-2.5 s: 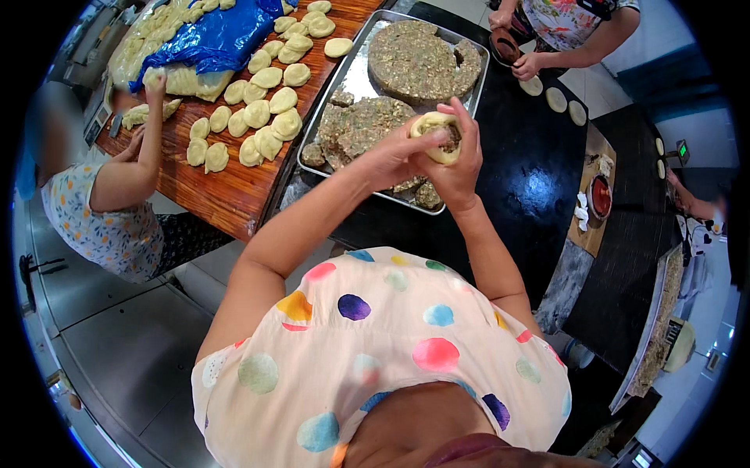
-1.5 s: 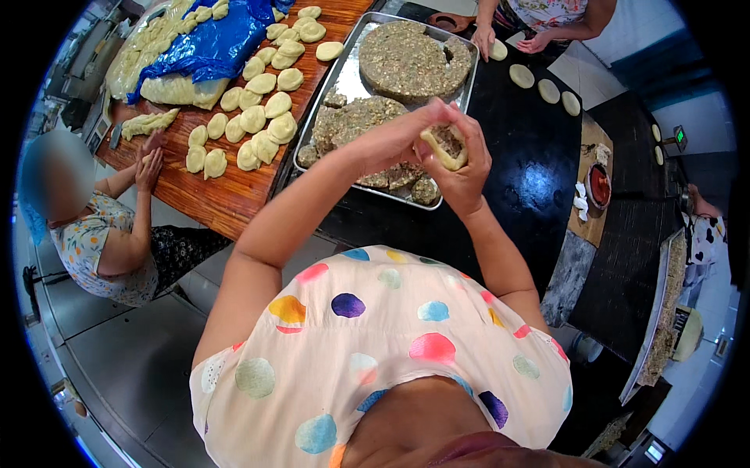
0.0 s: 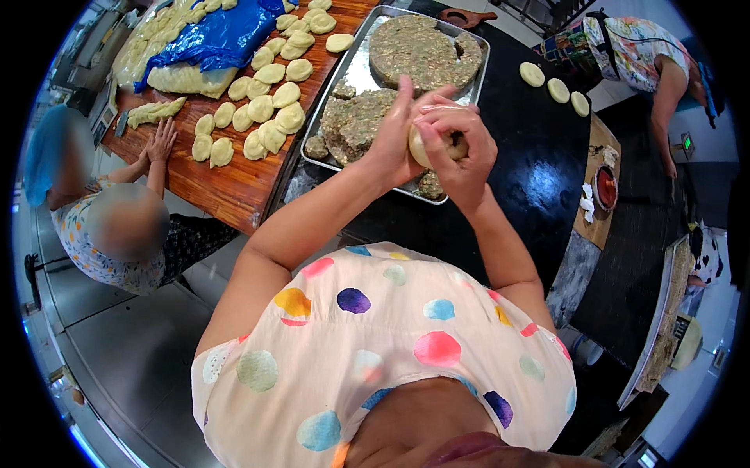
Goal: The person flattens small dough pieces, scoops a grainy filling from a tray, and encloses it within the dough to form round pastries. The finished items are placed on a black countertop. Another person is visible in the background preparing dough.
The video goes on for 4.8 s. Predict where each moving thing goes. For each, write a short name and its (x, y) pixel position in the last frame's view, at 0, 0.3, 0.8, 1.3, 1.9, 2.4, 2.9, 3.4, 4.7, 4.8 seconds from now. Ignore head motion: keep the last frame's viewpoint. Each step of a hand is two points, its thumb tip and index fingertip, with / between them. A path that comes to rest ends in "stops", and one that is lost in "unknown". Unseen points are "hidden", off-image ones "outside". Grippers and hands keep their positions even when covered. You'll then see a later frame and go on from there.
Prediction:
filled dough ball: (436, 142) (420, 138) (427, 143) (434, 180) (533, 158) (522, 150) stops
pale dough piece: (286, 97) (286, 97) (286, 97) (286, 97) (286, 97) (286, 97) (294, 98) (288, 109) (481, 232) (482, 231)
pale dough piece: (270, 75) (270, 75) (270, 75) (270, 75) (270, 75) (270, 75) (286, 76) (275, 80) (428, 224) (428, 224)
left hand: (398, 83)/(454, 95) (395, 88)/(446, 105) (418, 103)/(456, 111) (427, 141)/(447, 147) (445, 151)/(451, 160) (256, 114)/(255, 112) (285, 72)/(271, 74) (276, 79)/(269, 73) (405, 219)/(408, 216) (406, 215)/(409, 211)
right hand: (418, 133)/(437, 119) (408, 133)/(426, 115) (420, 132)/(435, 106) (442, 165)/(435, 161) (558, 160)/(545, 144) (414, 95)/(413, 90) (298, 96)/(310, 100) (301, 110)/(308, 110) (472, 200)/(492, 189) (474, 199)/(493, 188)

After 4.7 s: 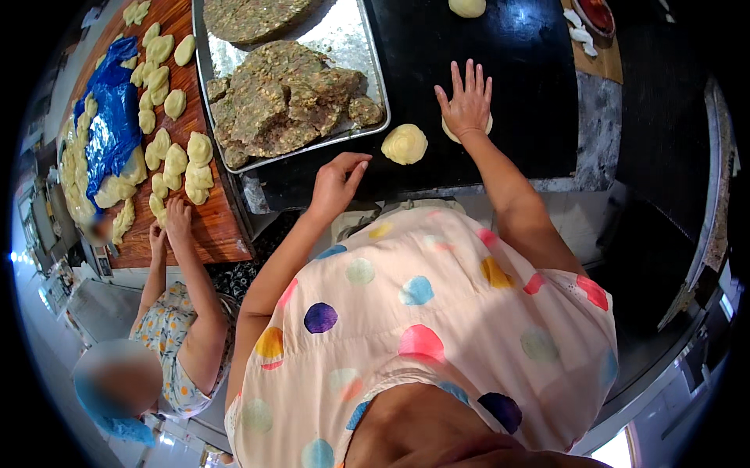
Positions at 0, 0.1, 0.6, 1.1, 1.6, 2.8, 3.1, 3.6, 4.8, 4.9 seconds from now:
pale dough piece: (466, 124) (468, 122) (463, 117) (471, 111) (261, 186) (248, 157) (281, 151) (292, 160) (290, 156) (289, 175)
lump of grainy filling: hidden hidden hidden hidden hidden (264, 125) (302, 128) (304, 133) (300, 114) (287, 133)
left hand: (367, 165)/(370, 158) (364, 163)/(367, 154) (358, 171)/(362, 162) (366, 152)/(372, 149) (265, 169)/(277, 151) (232, 129)/(247, 105) (284, 118)/(283, 100) (265, 118)/(293, 101) (240, 114)/(268, 83) (255, 123)/(274, 97)
right hand: (438, 87)/(455, 62) (441, 84)/(457, 60) (452, 89)/(469, 66) (478, 99)/(489, 100) (262, 158)/(244, 137) (283, 84)/(265, 71) (291, 102)/(287, 83) (325, 70)/(299, 67) (305, 83)/(278, 74) (290, 114)/(265, 99)

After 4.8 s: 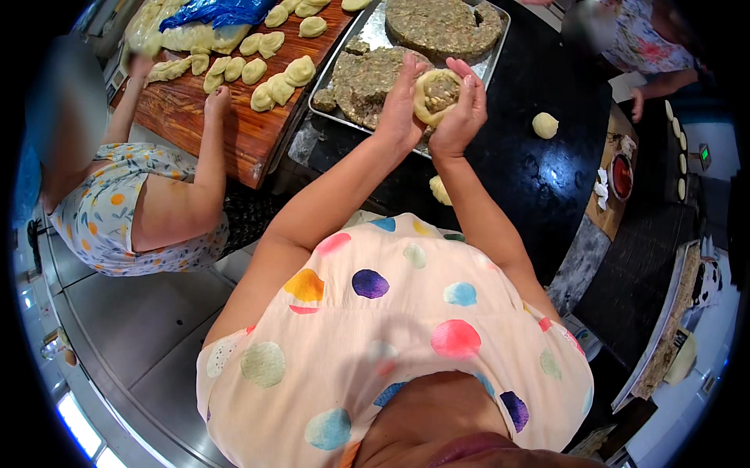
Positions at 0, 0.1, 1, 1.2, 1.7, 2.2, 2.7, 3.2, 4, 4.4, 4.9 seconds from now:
pale dough piece: (438, 98) (424, 108) (410, 99) (422, 91) (448, 110) (464, 107) (455, 117) (442, 111) (454, 127) (459, 150) (458, 144)
lump of grainy filling: (441, 94) (423, 97) (412, 90) (424, 86) (448, 113) (467, 108) hidden hidden hidden hidden hidden
left hand: (411, 60)/(433, 65) (413, 73)/(427, 74) (407, 57)/(430, 77) (409, 70)/(425, 73) (456, 91)/(463, 92) (473, 94)/(479, 93) (464, 63)/(469, 70) (427, 69)/(452, 79) (438, 79)/(469, 94) (460, 109)/(475, 124) (446, 104)/(466, 120)
right hand: (470, 78)/(456, 62) (451, 83)/(435, 67) (393, 117)/(425, 64) (400, 111)/(445, 62) (427, 125)/(454, 54) (440, 116)/(468, 66) (457, 89)/(467, 61) (428, 103)/(439, 91) (457, 114)/(458, 100) (442, 144)/(453, 111) (468, 128)/(464, 116)

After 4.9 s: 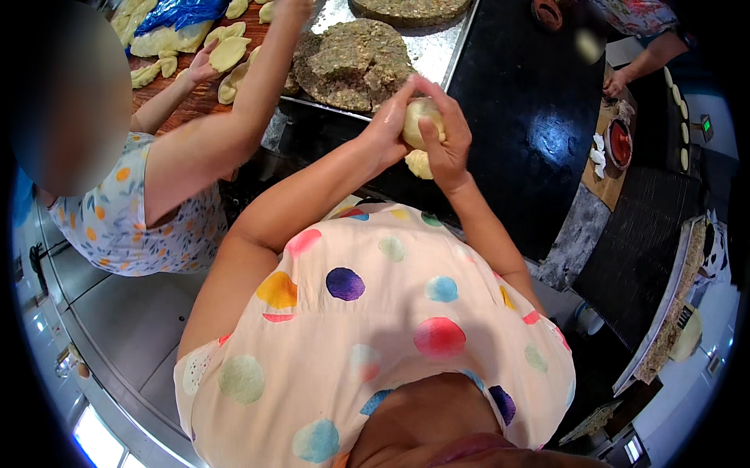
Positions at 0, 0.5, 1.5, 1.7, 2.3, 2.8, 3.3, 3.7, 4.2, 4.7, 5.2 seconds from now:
pale dough piece: (423, 123) (458, 105) (542, 95) (531, 87) (531, 87) (531, 87) (531, 87) (531, 87) (531, 87) hidden hidden
pale dough piece: (420, 165) (420, 165) (424, 159) (426, 161) (451, 180) (444, 173) (441, 162) (448, 168) (385, 158) (358, 126) (400, 96)
lump of grainy filling: hidden hidden hidden hidden hidden hidden hidden hidden hidden (415, 77) (401, 95)
left hand: (411, 76)/(437, 91) (428, 81)/(458, 97) (403, 155)/(402, 154) (414, 158)/(413, 154) (396, 154)/(402, 156) (392, 156)/(398, 161) (390, 153)/(395, 156) (399, 159)/(404, 163) (379, 127)/(402, 135) (347, 109)/(364, 107) (396, 73)/(408, 73)
right hand: (431, 105)/(426, 91) (477, 104)/(453, 104) (544, 100)/(550, 100) (450, 128)/(456, 117) (431, 151)/(447, 128) (443, 132)/(464, 117) (438, 148)/(459, 129) (457, 157)/(473, 151) (394, 153)/(400, 138) (413, 87)/(416, 61) (397, 101)/(409, 64)

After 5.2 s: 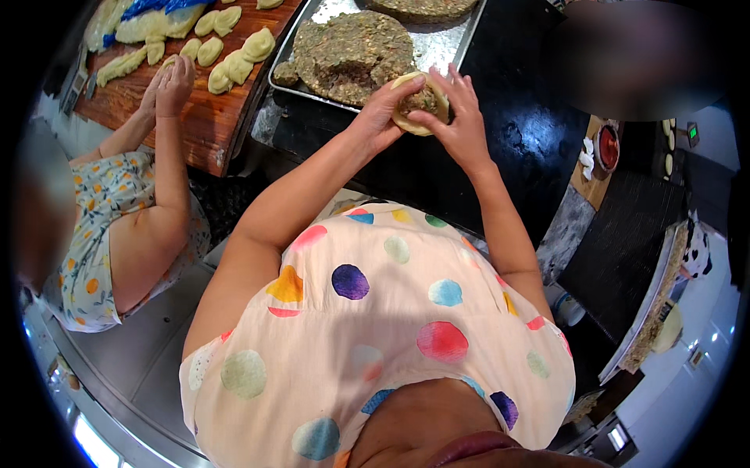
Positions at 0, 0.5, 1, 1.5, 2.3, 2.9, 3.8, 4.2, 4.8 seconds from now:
pale dough piece: (420, 104) (455, 104) (443, 104) (456, 101) (463, 64) (477, 65) (482, 80) (487, 98) (492, 107)
lump of grainy filling: (420, 103) (454, 106) (444, 105) (459, 95) (464, 61) (483, 63) (485, 83) (489, 99) hidden
left hand: (416, 78)/(426, 78) (454, 86)/(456, 81) (443, 77)/(450, 78) (445, 53)/(474, 80) (450, 22)/(472, 44) (455, 28)/(470, 44) (495, 64)/(496, 55) (503, 87)/(501, 81) (511, 76)/(498, 76)
right hand: (417, 110)/(434, 70) (477, 90)/(465, 78) (480, 90)/(465, 73) (490, 83)/(470, 73) (498, 44)/(473, 38) (524, 62)/(494, 44) (445, 94)/(511, 46) (456, 93)/(518, 65) (509, 76)/(505, 58)

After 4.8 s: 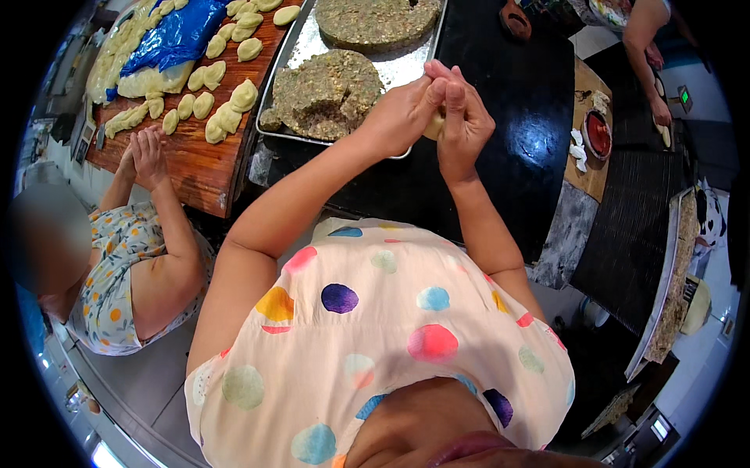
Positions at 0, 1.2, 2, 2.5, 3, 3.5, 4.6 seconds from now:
pale dough piece: (436, 121) (429, 117) (416, 125) (415, 138) (407, 135) (407, 153) (444, 112)
left hand: (444, 85)/(445, 88) (394, 60)/(445, 76) (397, 79)/(438, 95) (399, 86)/(442, 99) (406, 85)/(429, 103) (401, 112)/(416, 116) (405, 92)/(417, 100)
right hand: (440, 86)/(436, 69) (399, 105)/(418, 99) (396, 126)/(415, 92) (385, 126)/(406, 131) (395, 130)/(416, 77) (408, 142)/(402, 125) (470, 88)/(448, 87)

